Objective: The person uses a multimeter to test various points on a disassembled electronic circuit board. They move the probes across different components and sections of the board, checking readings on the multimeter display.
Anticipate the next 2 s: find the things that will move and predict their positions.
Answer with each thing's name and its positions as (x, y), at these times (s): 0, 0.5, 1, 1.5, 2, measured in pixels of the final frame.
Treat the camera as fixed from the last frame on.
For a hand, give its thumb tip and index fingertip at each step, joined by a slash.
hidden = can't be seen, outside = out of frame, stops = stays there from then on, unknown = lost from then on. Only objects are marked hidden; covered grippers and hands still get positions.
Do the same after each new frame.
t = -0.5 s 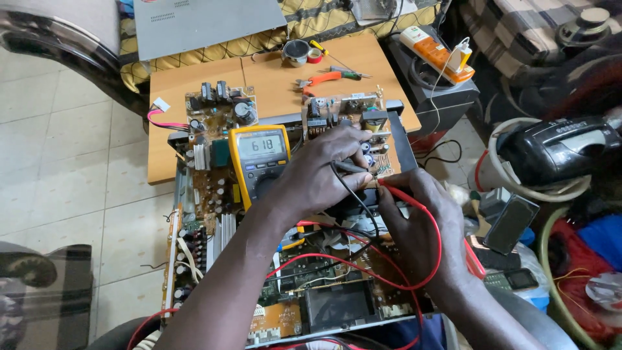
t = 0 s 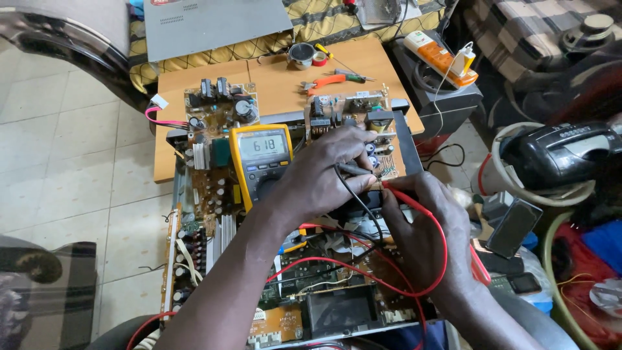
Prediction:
left hand: (368, 180)/(368, 174) (372, 187)/(372, 174) (370, 184)/(370, 175) (367, 182)/(375, 143) (366, 181)/(367, 177)

